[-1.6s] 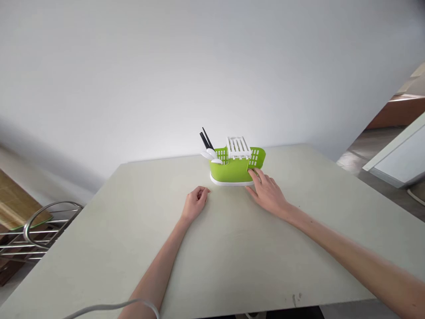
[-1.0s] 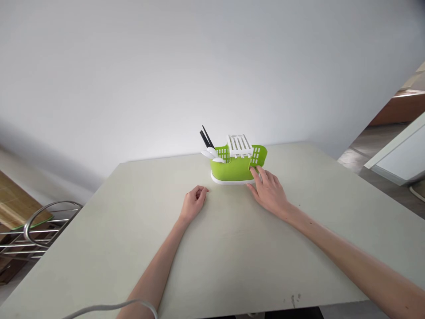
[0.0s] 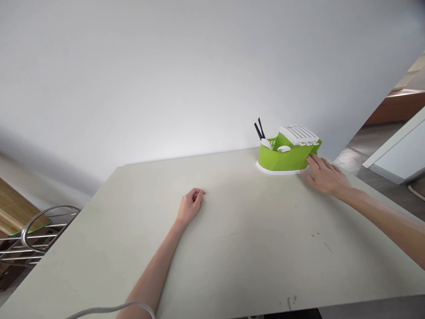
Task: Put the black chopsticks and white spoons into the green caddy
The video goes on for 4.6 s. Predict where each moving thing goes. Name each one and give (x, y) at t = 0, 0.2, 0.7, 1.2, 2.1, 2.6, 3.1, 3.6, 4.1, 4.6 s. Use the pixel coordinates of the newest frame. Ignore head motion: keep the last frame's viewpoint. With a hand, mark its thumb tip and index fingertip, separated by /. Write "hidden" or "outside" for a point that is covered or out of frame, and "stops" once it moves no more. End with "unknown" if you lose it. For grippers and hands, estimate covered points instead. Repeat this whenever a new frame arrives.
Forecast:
left hand: (203, 191)/(205, 196) (203, 191)/(205, 196) (204, 192)/(205, 197) (214, 204)/(213, 208) (212, 204)/(212, 208) unknown
right hand: (302, 170)/(306, 158) (300, 171)/(308, 158) (258, 196)/(259, 184) (241, 201)/(238, 191) (242, 202)/(237, 192) (242, 202)/(238, 192) (242, 202)/(237, 192) (242, 202)/(237, 192) (244, 201)/(239, 191) (296, 174)/(303, 160)

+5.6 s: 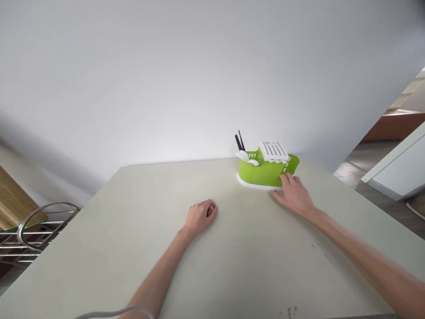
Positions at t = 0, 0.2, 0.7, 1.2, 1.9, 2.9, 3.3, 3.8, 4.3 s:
green utensil caddy: (266, 171) (250, 175) (230, 188) (236, 188) stops
bunch of black chopsticks: (240, 144) (240, 144) (240, 144) (240, 144) (196, 162) (166, 198) (171, 202) (172, 202) hidden
left hand: (214, 208)/(214, 212) (213, 204)/(213, 207) (190, 187)/(197, 192) (184, 155)/(190, 161) (197, 130)/(196, 141) (170, 161)/(150, 178) (172, 166)/(162, 177) (182, 184)/(169, 201) unknown
right hand: (276, 190)/(278, 178) (262, 193)/(261, 184) (243, 207)/(238, 192) (274, 212)/(270, 200) (277, 212)/(272, 210) stops

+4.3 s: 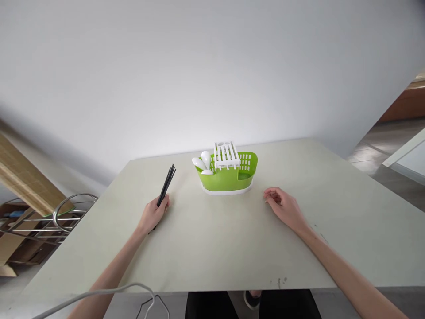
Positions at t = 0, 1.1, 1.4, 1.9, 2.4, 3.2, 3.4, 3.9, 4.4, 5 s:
bunch of black chopsticks: hidden (141, 218) (144, 218) (145, 209) (157, 200) (142, 240) stops
white spoon: (207, 172) (207, 172) (207, 172) (207, 172) (207, 172) (206, 166) (206, 164) (193, 146) (163, 200) (161, 220)

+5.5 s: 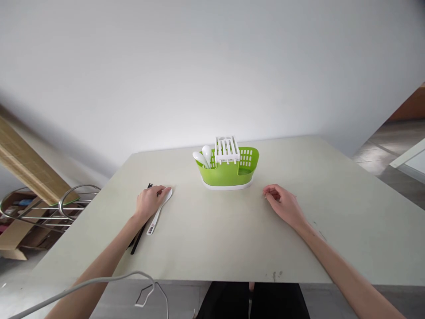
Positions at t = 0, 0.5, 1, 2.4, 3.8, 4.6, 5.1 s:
bunch of black chopsticks: (138, 232) (138, 232) (138, 232) (138, 232) (138, 232) (138, 232) (140, 221)
pair of white spoons: (203, 157) (203, 157) (206, 154) (176, 134) (169, 211) (173, 212) (173, 212)
left hand: (169, 188)/(167, 194) (177, 170)/(176, 171) (211, 146)/(202, 149) (166, 111)/(162, 123) (186, 193)/(177, 191) (169, 174)/(164, 178) (143, 196)/(139, 190)

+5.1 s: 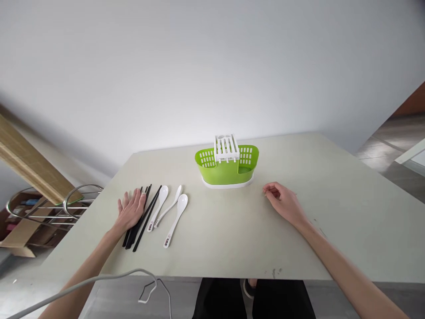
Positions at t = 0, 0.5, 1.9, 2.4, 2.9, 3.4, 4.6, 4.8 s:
green utensil caddy: (227, 167) (227, 167) (177, 156) (160, 156) stops
left hand: (144, 196)/(140, 189) (147, 179)/(144, 170) (171, 147)/(168, 139) (158, 147)/(154, 138) (228, 176)/(228, 175) (238, 183)/(235, 193) (240, 186)/(236, 196) (239, 187)/(235, 196)

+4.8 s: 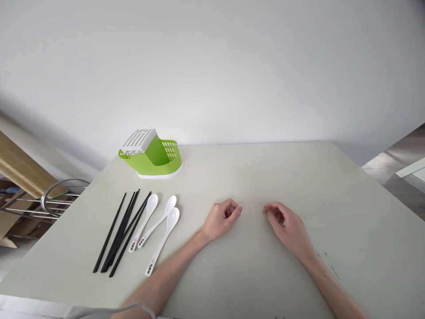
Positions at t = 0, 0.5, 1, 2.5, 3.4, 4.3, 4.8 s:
bunch of black chopsticks: (122, 232) (122, 232) (122, 232) (123, 230) (117, 234) (98, 214) (187, 218)
left hand: (243, 207)/(237, 216) (242, 209)/(237, 218) (243, 209)/(237, 218) (137, 224)/(115, 211) (122, 234)/(115, 224) (98, 224)/(102, 225) (198, 219)/(195, 221)

